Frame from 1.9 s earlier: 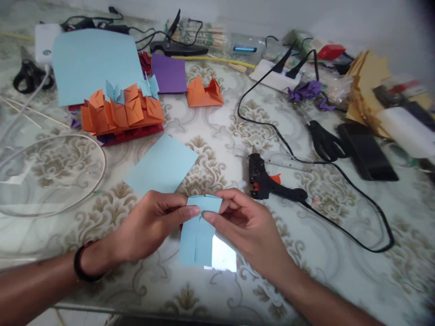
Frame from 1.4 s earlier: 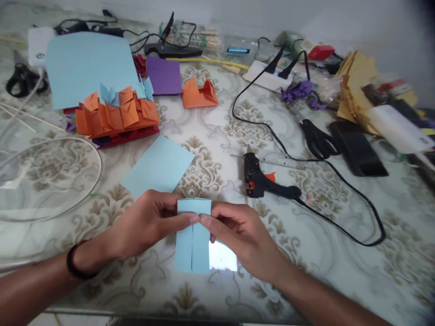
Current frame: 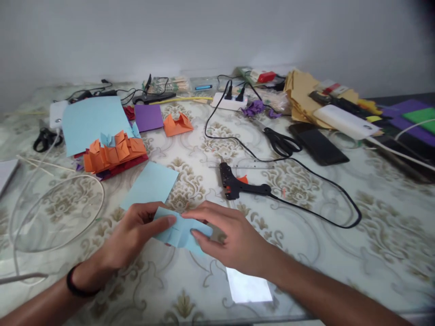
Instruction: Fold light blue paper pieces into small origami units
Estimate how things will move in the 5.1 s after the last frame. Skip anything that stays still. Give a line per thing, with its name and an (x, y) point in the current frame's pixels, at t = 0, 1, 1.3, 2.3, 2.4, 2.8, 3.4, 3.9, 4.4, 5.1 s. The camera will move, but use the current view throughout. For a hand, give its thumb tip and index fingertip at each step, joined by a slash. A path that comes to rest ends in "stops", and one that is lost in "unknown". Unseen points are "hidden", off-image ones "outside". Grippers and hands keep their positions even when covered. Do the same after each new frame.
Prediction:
folded light blue paper: (181, 232) (185, 224) (187, 224) (194, 229) (193, 228) (197, 229) (188, 213) (174, 194) (160, 205) (167, 216)
left hand: (177, 217)/(173, 231) (179, 211)/(179, 205) (182, 217)/(180, 209) (185, 226)/(191, 220) (182, 224)/(187, 219) (181, 225)/(189, 220) (167, 214)/(171, 206) (169, 205)/(165, 192) (158, 204)/(158, 204) (163, 213)/(174, 205)
right hand: (196, 233)/(179, 220) (202, 231)/(184, 221) (207, 233)/(186, 220) (194, 232)/(189, 216) (194, 235)/(190, 227) (191, 229)/(196, 220) (183, 214)/(196, 189) (173, 200)/(185, 194) (175, 208)/(176, 205) (179, 208)/(177, 208)

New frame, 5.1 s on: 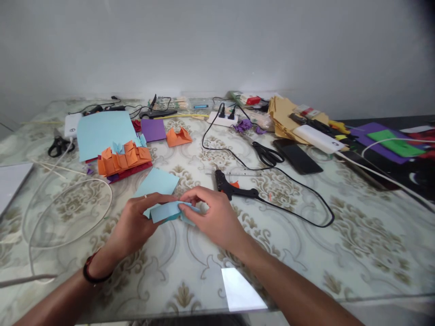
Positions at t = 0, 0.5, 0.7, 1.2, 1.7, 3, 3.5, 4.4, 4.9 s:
folded light blue paper: (171, 212) (169, 212) (172, 214) (180, 206) (179, 212) (185, 222) (185, 225) (175, 213) (177, 210)
left hand: (167, 210)/(177, 203) (168, 211)/(175, 202) (172, 213)/(178, 205) (176, 212)/(179, 201) (168, 213)/(176, 207) (161, 224)/(169, 214) (165, 227)/(170, 221) (161, 216)/(169, 209) (167, 205)/(166, 202)
right hand: (182, 205)/(181, 205) (178, 216)/(177, 207) (181, 212)/(177, 208) (187, 202)/(177, 195) (182, 207)/(180, 202) (183, 211)/(180, 201) (183, 206)/(184, 196) (181, 210)/(175, 201) (186, 203)/(177, 194)

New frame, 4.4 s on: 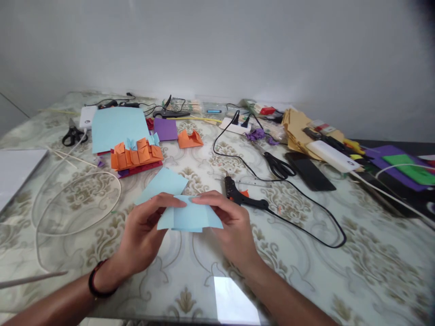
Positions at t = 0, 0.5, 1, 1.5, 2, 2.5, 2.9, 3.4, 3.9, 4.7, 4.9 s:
folded light blue paper: (190, 216) (189, 212) (185, 212) (190, 214) (192, 225) (193, 241) (194, 228) (185, 230) (187, 225) (188, 227) (185, 236)
left hand: (173, 216)/(183, 210) (180, 205)/(179, 202) (182, 201)/(181, 206) (185, 205)/(183, 206) (190, 212)/(186, 221) (188, 226)/(193, 230) (188, 220)/(188, 223) (192, 227)/(191, 230) (189, 223)/(188, 226) (189, 222)/(186, 230) (188, 223)/(190, 230)
right hand: (195, 212)/(192, 203) (200, 206)/(191, 195) (195, 205)/(195, 203) (196, 204)/(198, 210) (195, 212)/(195, 217) (193, 222)/(196, 229) (200, 216)/(203, 224) (194, 221)/(196, 228) (199, 218)/(200, 223) (200, 219)/(203, 224) (198, 225)/(201, 230)

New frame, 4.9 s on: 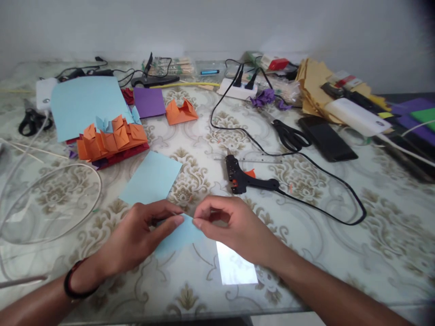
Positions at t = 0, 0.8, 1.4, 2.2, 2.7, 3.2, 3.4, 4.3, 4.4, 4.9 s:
folded light blue paper: (179, 235) (171, 220) (186, 230) (195, 247) (195, 235) (187, 222) (188, 221) (189, 249) (190, 251) (194, 245)
left hand: (182, 219)/(185, 225) (166, 203)/(170, 209) (182, 219)/(179, 232) (184, 228)/(173, 247) (170, 203)/(173, 225) (181, 221)/(173, 234) (186, 225)/(183, 232) (178, 223)/(181, 225) (176, 226)/(181, 229) (183, 230)/(183, 228)
right hand: (193, 222)/(197, 227) (201, 209)/(206, 214) (192, 218)/(195, 222) (191, 227)/(196, 238) (199, 215)/(205, 221) (192, 215)/(204, 227) (189, 218)/(195, 226) (194, 227)/(187, 225) (199, 229)/(189, 228) (191, 226)/(189, 223)

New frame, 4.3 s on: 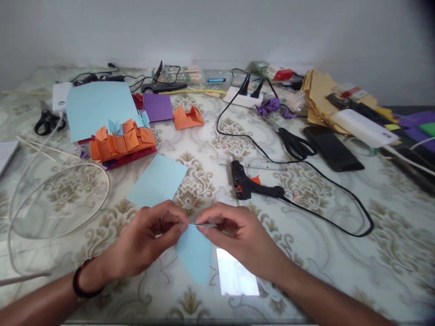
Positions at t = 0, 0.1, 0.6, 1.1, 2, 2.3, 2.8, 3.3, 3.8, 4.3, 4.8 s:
folded light blue paper: (195, 251) (196, 253) (200, 247) (195, 250) (187, 214) (196, 233) (195, 238) (191, 225) (191, 230) (190, 241) (187, 243)
left hand: (184, 225)/(186, 227) (182, 228)/(187, 231) (189, 231)/(189, 230) (189, 232)/(187, 244) (177, 199)/(180, 207) (186, 214)/(188, 220) (189, 223)/(191, 227) (187, 220)/(183, 224) (192, 234)/(190, 238) (190, 229)/(178, 245) (189, 228)/(187, 244)
right hand: (200, 229)/(193, 227) (204, 232)/(195, 231) (197, 228)/(195, 225) (192, 230)/(192, 233) (206, 227)/(191, 204) (191, 266)/(177, 245) (193, 261)/(183, 254) (194, 242)/(196, 240) (196, 231)/(193, 210) (193, 232)/(201, 243) (193, 231)/(200, 242)

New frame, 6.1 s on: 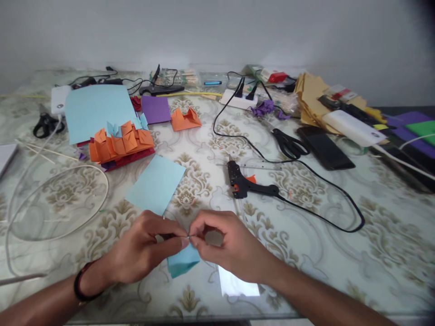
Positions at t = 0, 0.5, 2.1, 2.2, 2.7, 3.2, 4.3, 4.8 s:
folded light blue paper: (183, 257) (181, 258) (190, 234) (190, 233) (192, 224) (194, 220) (189, 225) (189, 229)
left hand: (189, 238)/(185, 254) (191, 240)/(187, 256) (191, 237)/(185, 247) (191, 237)/(186, 248) (188, 254)/(198, 202) (186, 238)/(196, 204) (180, 219)/(190, 209) (179, 225)/(191, 220)
right hand: (193, 241)/(195, 244) (198, 245)/(199, 250) (195, 240)/(202, 243) (195, 242)/(204, 245) (199, 215)/(204, 223) (203, 215)/(204, 212) (200, 220)/(196, 214) (194, 231)/(198, 223)

